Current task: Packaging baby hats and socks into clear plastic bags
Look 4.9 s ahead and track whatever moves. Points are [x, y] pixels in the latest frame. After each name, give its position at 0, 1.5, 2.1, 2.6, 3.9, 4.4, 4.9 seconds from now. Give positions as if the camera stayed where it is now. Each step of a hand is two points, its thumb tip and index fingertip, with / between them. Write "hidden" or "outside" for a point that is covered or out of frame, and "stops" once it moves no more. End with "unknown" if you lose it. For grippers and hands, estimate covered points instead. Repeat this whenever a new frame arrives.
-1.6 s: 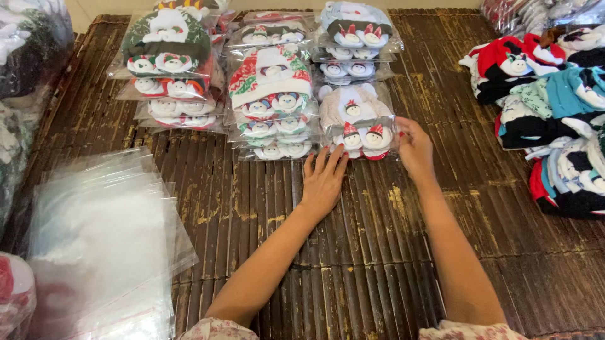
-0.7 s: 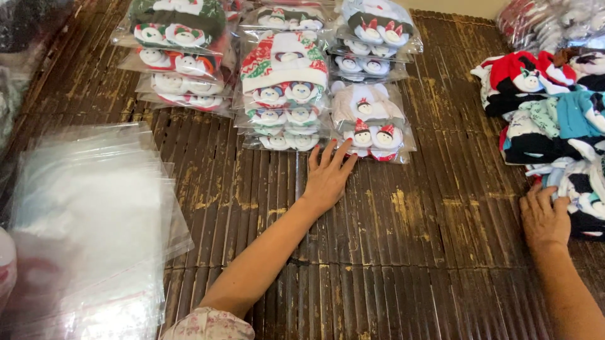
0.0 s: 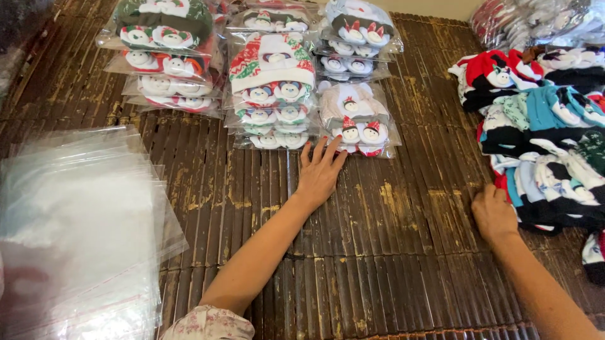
green patterned baby hat with white ears: [594, 153] [534, 193] [504, 190] [498, 171] [311, 216] [308, 216] [308, 212]
green and white baby bootie: hidden [510, 180] [481, 179] [489, 165] [285, 228] [290, 221] [290, 214]
green and white baby bootie: hidden [562, 190] [538, 177] [534, 166] [322, 230] [324, 219] [325, 212]
stack of unpacked baby hats and booties: [550, 191] [497, 213] [480, 214] [483, 201] stops
left hand: [329, 170]/[341, 151] [463, 230]/[488, 226] [437, 234]/[464, 228] [388, 237]/[421, 220] [291, 220]/[290, 189] [288, 202]/[286, 172] [280, 206]/[285, 182]
right hand: [485, 202]/[487, 200] [422, 290]/[404, 270] [488, 222]/[486, 181] [516, 198]/[503, 168] [335, 213]/[337, 198] [333, 213]/[332, 183] [336, 209]/[331, 196]

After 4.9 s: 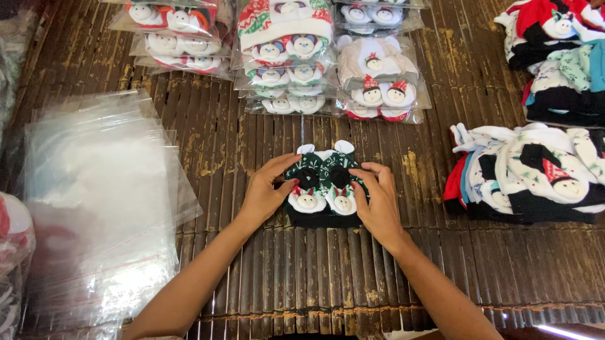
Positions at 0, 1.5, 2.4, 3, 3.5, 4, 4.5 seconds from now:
green patterned baby hat with white ears: [324, 185] [331, 187] [333, 190] [333, 186] [333, 176] [332, 177] [330, 182]
green and white baby bootie: [306, 187] [312, 189] [368, 163] [369, 172] [325, 208] [316, 218] [318, 220]
green and white baby bootie: [340, 185] [392, 181] stops
left hand: [296, 179]/[301, 154] [293, 176]/[292, 149] [329, 232]/[323, 209] [314, 203]/[317, 199] [313, 193]/[320, 187] [313, 197]/[315, 196] [306, 189]/[306, 176]
right hand: [355, 183]/[349, 170] [333, 211]/[320, 200] [381, 175]/[380, 166] [375, 187]/[378, 174] [327, 207]/[322, 193] [319, 227]/[317, 209] [326, 230]/[327, 218]

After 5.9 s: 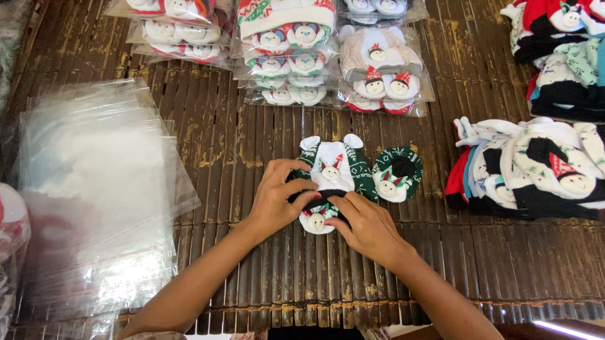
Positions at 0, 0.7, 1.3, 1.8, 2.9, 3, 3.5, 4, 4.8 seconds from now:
green patterned baby hat with white ears: [333, 175] [334, 176] [335, 174] [336, 173] [337, 175] [338, 175] [339, 174] [335, 166] [340, 162]
green and white baby bootie: [397, 175] [397, 175] [397, 175] [397, 175] [396, 167] [394, 164] [386, 174] [349, 213] [359, 203]
left hand: [316, 191]/[316, 188] [307, 198]/[317, 206] [301, 217]/[307, 211] [310, 207]/[310, 207] [326, 194]/[333, 189] [341, 196]/[346, 187] [348, 188]/[350, 186] [352, 181]/[356, 179] [335, 192]/[353, 183]
right hand: [330, 217]/[332, 201] [334, 215]/[331, 215] [337, 211]/[336, 211] [336, 209]/[333, 207] [395, 203]/[386, 170] [395, 189]/[386, 166] [392, 187]/[389, 166] [354, 220]/[352, 209] [375, 201]/[367, 186]

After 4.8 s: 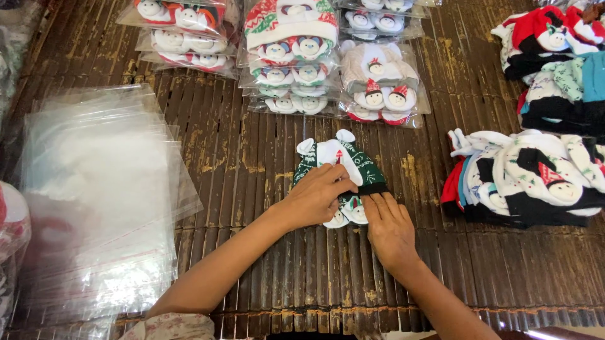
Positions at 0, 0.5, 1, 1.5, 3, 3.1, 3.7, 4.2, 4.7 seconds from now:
green and white baby bootie: [356, 211] [362, 213] [370, 209] [367, 210] [362, 215] [362, 216] [358, 217] [356, 209] [370, 217]
left hand: [332, 199]/[350, 191] [337, 202]/[346, 197] [339, 196]/[345, 199] [348, 205]/[346, 197] [333, 204]/[343, 199] [332, 203]/[344, 199] [334, 205]/[339, 203] [312, 214]/[315, 192] [304, 211]/[312, 200]
right hand: [371, 210]/[363, 194] [393, 201]/[389, 196] [383, 199]/[392, 198] [371, 203]/[378, 199] [351, 215]/[354, 214] [351, 211]/[359, 207] [358, 208]/[366, 207] [334, 229]/[335, 218] [322, 227]/[325, 213]

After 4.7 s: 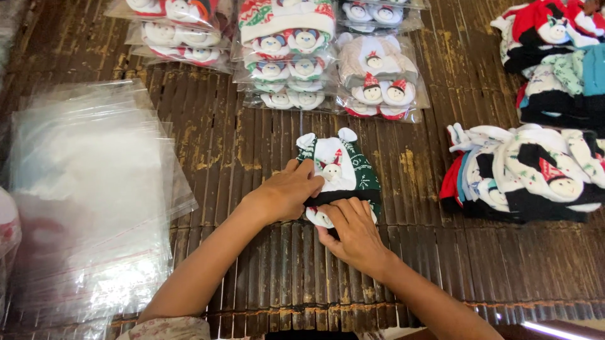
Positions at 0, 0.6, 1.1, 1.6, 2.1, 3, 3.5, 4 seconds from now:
green and white baby bootie: [367, 213] hidden hidden hidden [356, 221] stops
left hand: [300, 207]/[308, 196] [304, 209]/[309, 202] [311, 208]/[313, 208] [306, 221]/[310, 217] [310, 216]/[320, 207] [309, 202]/[324, 196] [325, 197]/[327, 192] [311, 187]/[314, 184]
right hand: [319, 224]/[321, 209] [320, 227]/[320, 215] [330, 212]/[333, 204] [328, 210]/[330, 211] [334, 210]/[334, 211] [364, 188]/[363, 184] [355, 194]/[358, 185] [366, 184]/[373, 179]

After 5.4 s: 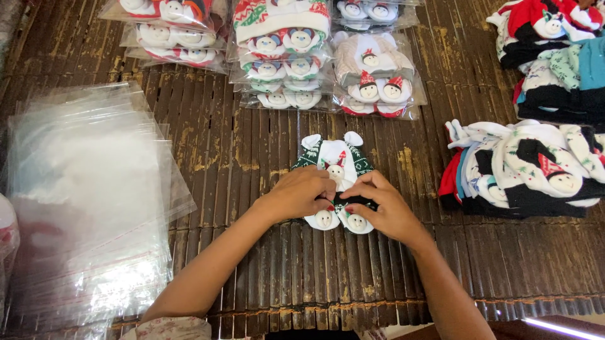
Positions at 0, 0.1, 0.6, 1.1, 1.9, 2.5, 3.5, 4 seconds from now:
clear plastic bag: hidden hidden hidden hidden [92, 197] [302, 153] [314, 146] [308, 144]
left hand: [328, 207]/[324, 202] [326, 206]/[323, 202] [323, 197]/[329, 195] [316, 187]/[330, 174] [120, 203]/[121, 200] [331, 194]/[331, 190] [317, 183]/[318, 177] [321, 180]/[324, 171]
right hand: [350, 207]/[345, 199] [348, 206]/[345, 202] [360, 192]/[353, 195] [355, 201]/[351, 193] [343, 196]/[343, 195] [350, 186]/[344, 181] [378, 171]/[369, 181] [344, 188]/[356, 176]

